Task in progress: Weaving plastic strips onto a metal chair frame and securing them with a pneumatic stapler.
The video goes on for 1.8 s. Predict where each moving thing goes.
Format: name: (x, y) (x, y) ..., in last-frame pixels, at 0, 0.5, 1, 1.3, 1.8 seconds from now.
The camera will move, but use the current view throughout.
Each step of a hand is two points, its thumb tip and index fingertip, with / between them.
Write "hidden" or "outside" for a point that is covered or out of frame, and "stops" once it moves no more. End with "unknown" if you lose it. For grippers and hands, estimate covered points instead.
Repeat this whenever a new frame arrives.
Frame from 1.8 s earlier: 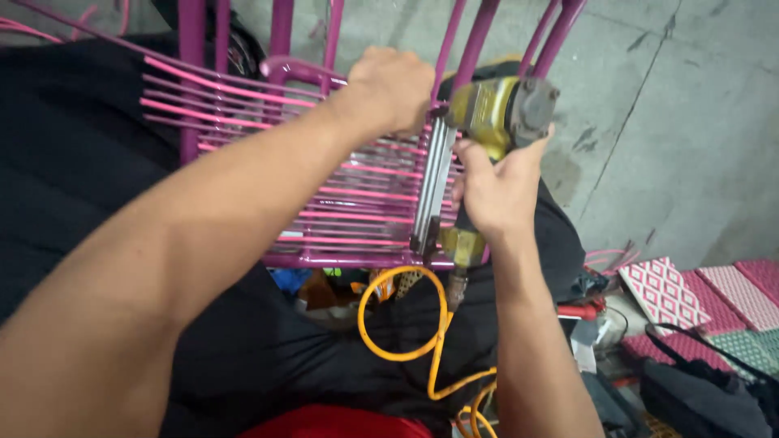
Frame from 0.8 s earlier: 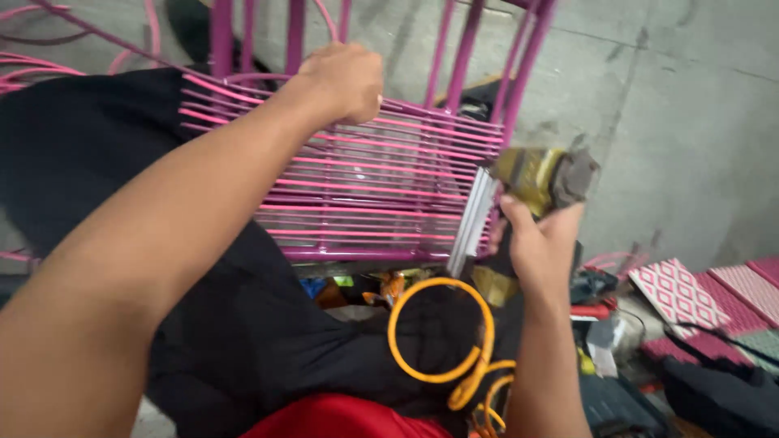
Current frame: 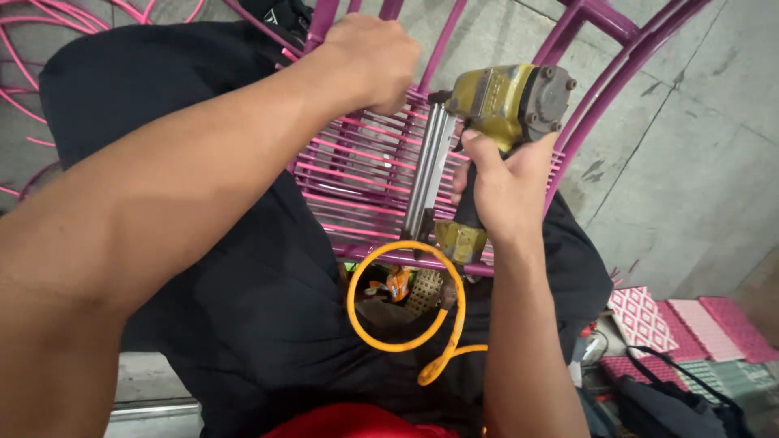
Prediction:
yellow pneumatic stapler: (484, 136) (471, 125) (468, 125) (469, 119) (526, 181)
purple metal chair frame with woven strips: (408, 164) (398, 161) (394, 164) (394, 158) (422, 153)
left hand: (384, 98)/(386, 76) (384, 98)/(387, 76) (385, 99)/(388, 80) (388, 94)/(391, 77) (354, 52)/(359, 35)
right hand: (468, 137)/(501, 113) (456, 125)/(490, 105) (451, 123)/(485, 101) (449, 127)/(501, 87) (508, 179)/(549, 157)

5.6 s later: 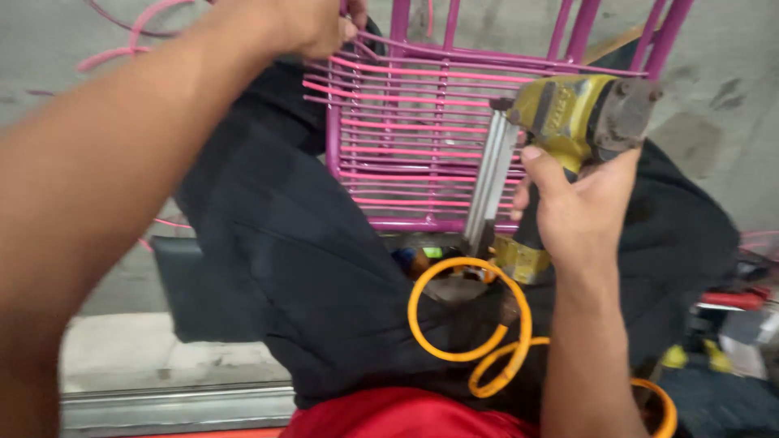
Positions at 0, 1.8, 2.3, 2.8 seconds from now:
yellow pneumatic stapler: (550, 148) (446, 90) (450, 104) (479, 106)
purple metal chair frame with woven strips: (469, 122) hidden hidden (489, 121)
right hand: (531, 152)/(577, 110) (422, 80)/(468, 25) (428, 98)/(470, 45) (453, 106)/(499, 55)

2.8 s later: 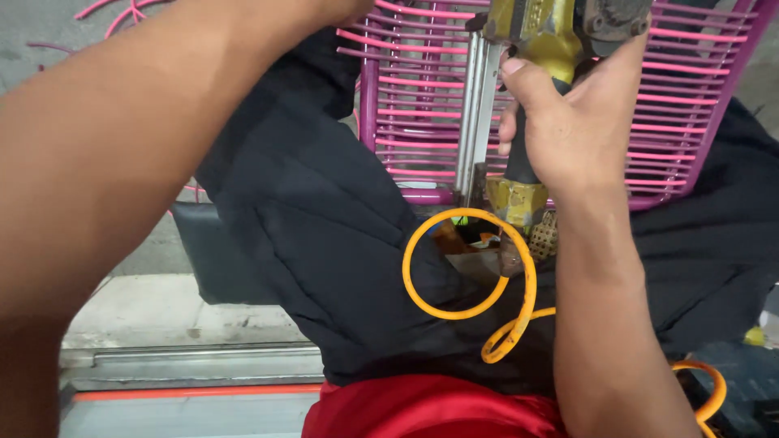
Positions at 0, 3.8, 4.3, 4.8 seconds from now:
yellow pneumatic stapler: (542, 67) outside (759, 407) (767, 398)
purple metal chair frame with woven strips: (536, 85) (569, 111) (503, 90) (530, 81)
short purple plastic strip piece: hidden hidden (339, 100) (357, 114)
left hand: (304, 39)/(313, 19) outside (351, 121)/(334, 126) (356, 130)/(333, 147)
right hand: (510, 66)/outside outside (751, 428)/outside (718, 392)/(726, 386)

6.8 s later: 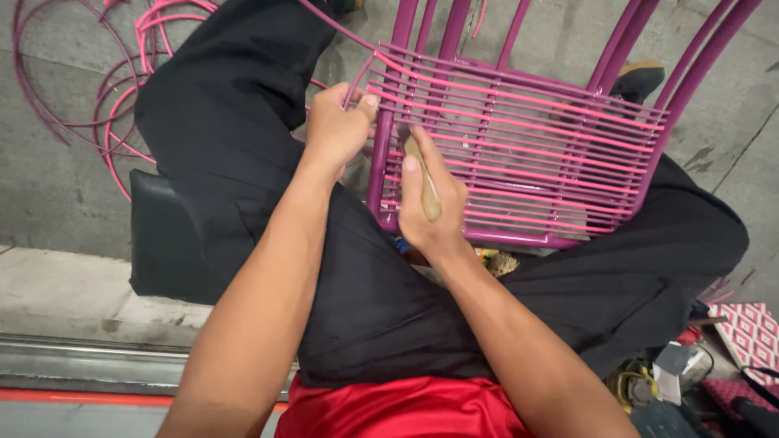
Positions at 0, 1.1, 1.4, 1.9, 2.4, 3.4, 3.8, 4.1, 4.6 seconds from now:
purple metal chair frame with woven strips: (517, 131) (523, 120) (522, 115) (513, 110) (513, 110) (499, 106) (498, 108) (501, 106) (504, 114)
small wooden-handled knife: (422, 173) (433, 146) (417, 133) (411, 126) (410, 124) (389, 108) (391, 106) (378, 124) (381, 133)
short purple plastic strip piece: (357, 83) (375, 81) (374, 79) (373, 75) (372, 77) stops
right hand: (410, 160)/(419, 127) (422, 143)/(429, 113) (411, 136)/(419, 106) (411, 134)/(418, 104) (409, 135)/(415, 104) (402, 119)/(399, 97) (404, 110)/(397, 93) (394, 119)/(390, 97) (392, 126)/(391, 102)

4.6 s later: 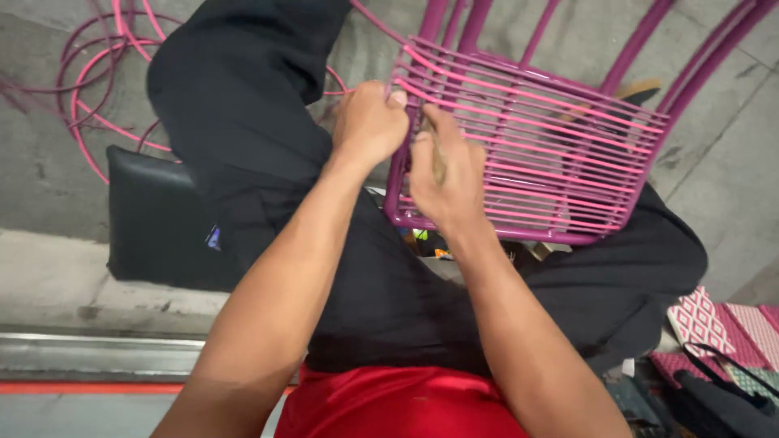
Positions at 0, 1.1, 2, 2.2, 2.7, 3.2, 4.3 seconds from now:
purple metal chair frame with woven strips: (529, 128) (535, 116) (546, 124) (545, 124) (540, 121) (531, 120) (541, 125)
small wooden-handled knife: (433, 148) (488, 148) (463, 143) (461, 142) (456, 137) (446, 123) (459, 142)
short purple plastic strip piece: (393, 75) (394, 59) (398, 66) stops
left hand: (403, 92)/(396, 103) (427, 68)/(411, 79) (424, 75)/(413, 94) (424, 75)/(411, 95) (422, 76)/(412, 86) (417, 83)/(406, 95) (417, 73)/(408, 86)
right hand: (426, 133)/(427, 108) (474, 119)/(476, 91) (454, 130)/(457, 99) (452, 130)/(455, 99) (446, 120)/(448, 93) (436, 108)/(435, 91) (448, 126)/(451, 97)

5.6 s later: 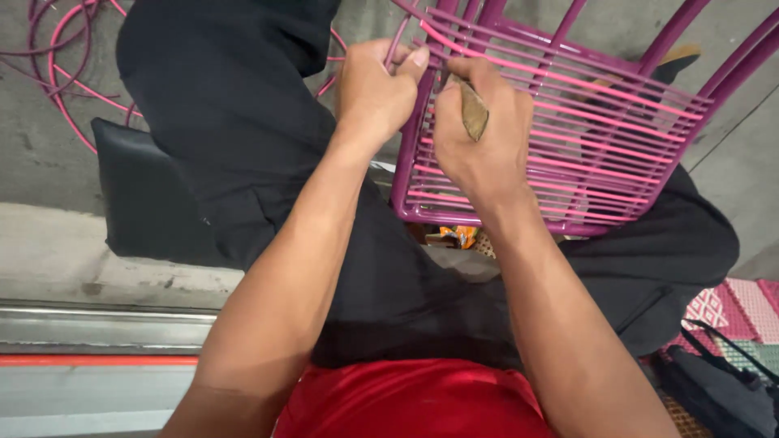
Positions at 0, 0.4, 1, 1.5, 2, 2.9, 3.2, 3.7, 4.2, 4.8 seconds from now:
purple metal chair frame with woven strips: (554, 109) (553, 112) (575, 139) (565, 127) (560, 110) (561, 118) (557, 117) (570, 134) (578, 134) (587, 131)
small wooden-handled knife: (469, 106) (460, 97) (457, 115) (462, 122) (476, 129) (474, 123) (464, 125) (472, 98) (460, 98) (509, 140)
short purple plastic strip piece: (398, 36) (392, 31) (401, 41) (403, 39) (407, 26) (407, 33) (407, 31) (408, 27) (400, 27) (421, 17)
left hand: (424, 53)/(414, 68) (417, 45)/(411, 60) (426, 59)/(414, 77) (424, 52)/(411, 63) (425, 47)/(412, 63) (426, 48)/(414, 62) (429, 49)/(416, 66) (430, 48)/(416, 66) (417, 52)/(412, 56) (447, 33)/(431, 40)
right hand: (454, 84)/(451, 65) (445, 75)/(443, 60) (448, 98)/(452, 80) (447, 103)/(451, 72) (457, 105)/(462, 78) (459, 100)/(460, 75) (454, 97)/(455, 74) (462, 80)/(461, 71) (455, 89)/(459, 75) (503, 114)/(505, 88)

